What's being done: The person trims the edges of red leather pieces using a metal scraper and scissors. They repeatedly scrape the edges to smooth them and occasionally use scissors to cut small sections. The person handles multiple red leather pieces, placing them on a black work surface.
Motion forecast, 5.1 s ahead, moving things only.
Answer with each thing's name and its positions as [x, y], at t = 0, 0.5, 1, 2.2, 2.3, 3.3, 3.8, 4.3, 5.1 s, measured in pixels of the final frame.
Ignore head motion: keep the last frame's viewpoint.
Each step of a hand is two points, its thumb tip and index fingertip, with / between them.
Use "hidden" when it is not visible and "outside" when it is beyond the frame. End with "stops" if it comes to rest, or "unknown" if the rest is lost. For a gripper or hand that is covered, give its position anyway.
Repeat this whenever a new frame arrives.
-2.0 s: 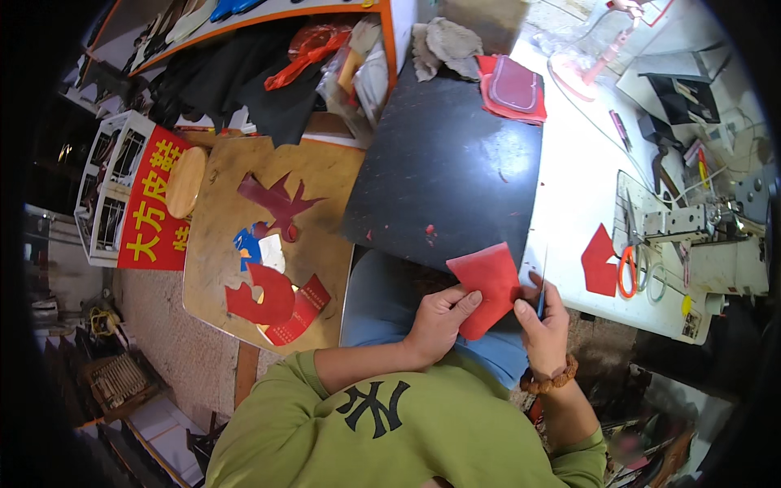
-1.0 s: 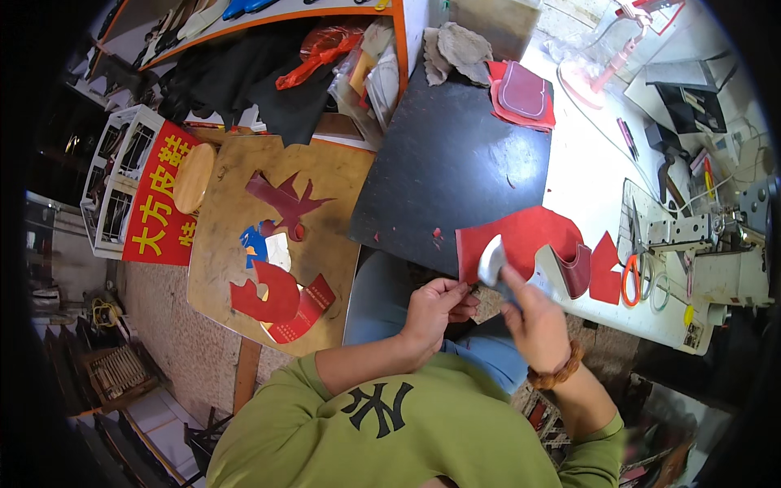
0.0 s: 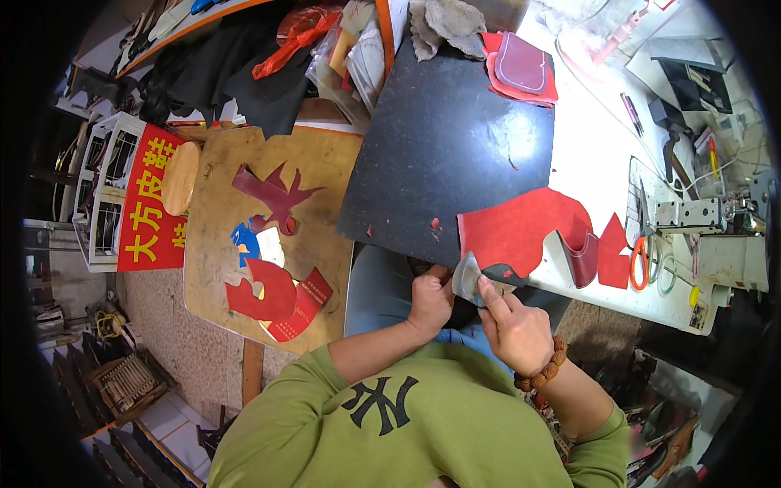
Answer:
metal scraper with blue handle: [471, 282] [466, 258] [471, 287] [465, 257] [462, 252] [643, 232] [635, 241] [613, 230] [600, 229]
large curved red leather piece: [525, 228] [525, 228] [524, 229] [521, 226] [520, 225] [550, 229] [177, 216] [251, 294] [251, 294]
left hand: [462, 273]/[461, 271] [464, 272]/[463, 276] [459, 274]/[460, 272] [465, 274]/[465, 278] [466, 274]/[465, 277] [551, 200]/[550, 187] [170, 246]/[161, 233] [371, 241]/[344, 179] [521, 93]/[516, 69]
right hand: [484, 315]/[483, 279] [480, 298]/[482, 261] [483, 321]/[483, 284] [482, 291]/[480, 254] [481, 287]/[479, 251] [623, 234]/[637, 217] [626, 236]/[633, 222] [604, 246]/[622, 228] [592, 247]/[611, 232]

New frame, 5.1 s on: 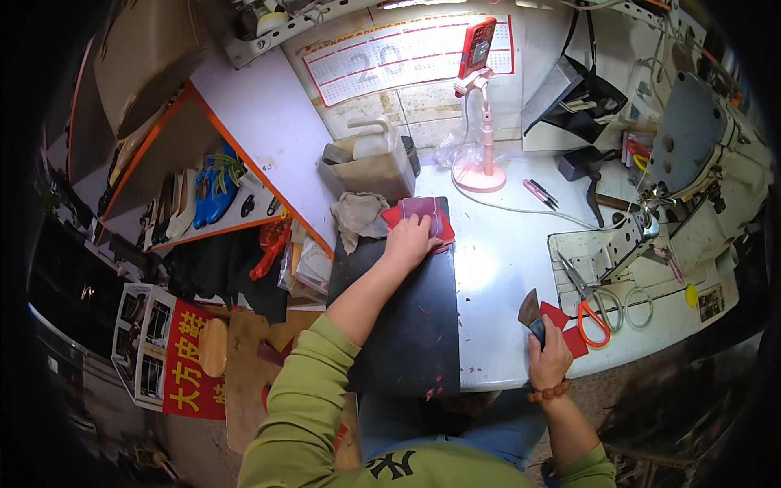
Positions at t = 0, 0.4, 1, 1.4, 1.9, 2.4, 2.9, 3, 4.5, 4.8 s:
metal scraper with blue handle: [533, 318] [531, 319] [530, 319] [535, 317] [532, 318] [531, 320] [589, 334] [593, 325] [579, 329] [557, 317]
rounded maroon leather piece with white outline: [420, 213] [411, 201] [406, 218] [275, 391] hidden hidden hidden hidden hidden [299, 425]
notched red leather heel piece: [563, 329] [563, 329] [563, 329] [563, 329] [563, 329] [563, 329] [555, 331] [553, 331] [537, 333] [519, 343]
notched red leather piece with scraped edges: hidden hidden hidden [411, 220] [415, 219] [437, 267] [415, 302] [412, 302] [509, 267] [509, 267]
red leather side panel: hidden hidden hidden hidden hidden hidden [419, 278] [419, 279] [406, 267] [406, 267]
left hand: [435, 240]/[425, 222] [391, 199]/[392, 197] [401, 222]/[393, 215] [261, 391]/[262, 386] [398, 248]/[391, 222] [436, 273]/[425, 243] [393, 293]/[386, 282] [392, 290]/[383, 282] [452, 377]/[438, 327] [447, 457]/[462, 424]
right hand: [532, 336]/[545, 315] [530, 338]/[543, 318] [531, 338]/[543, 318] [534, 337]/[545, 316] [533, 338]/[544, 317] [533, 340]/[543, 319] [577, 334]/[583, 325] [575, 336]/[576, 328] [565, 342]/[565, 337] [539, 347]/[540, 340]

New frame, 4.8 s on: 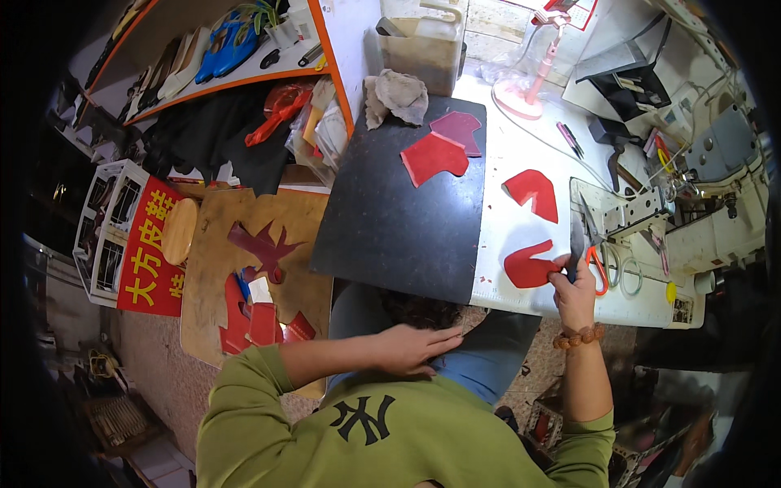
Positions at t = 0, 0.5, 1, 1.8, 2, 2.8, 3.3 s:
metal scraper with blue handle: [575, 250] [455, 239] [435, 290] [434, 290] [435, 287] [440, 225] [451, 272]
notched red leather heel piece: [531, 266] [423, 280] [417, 283] [415, 285] [414, 284] [419, 282] [425, 266]
left hand: [431, 377]/[452, 343] [428, 315]/[446, 311] [436, 304]/[446, 308] [437, 309]/[441, 302] [438, 309]/[442, 304] [440, 307]/[443, 300] [415, 305]/[420, 308]
right hand: [550, 275]/[554, 268] [451, 261]/[448, 245] [452, 320]/[448, 288] [452, 319]/[447, 291] [453, 314]/[447, 285] [456, 250]/[451, 226] [474, 295]/[466, 269]

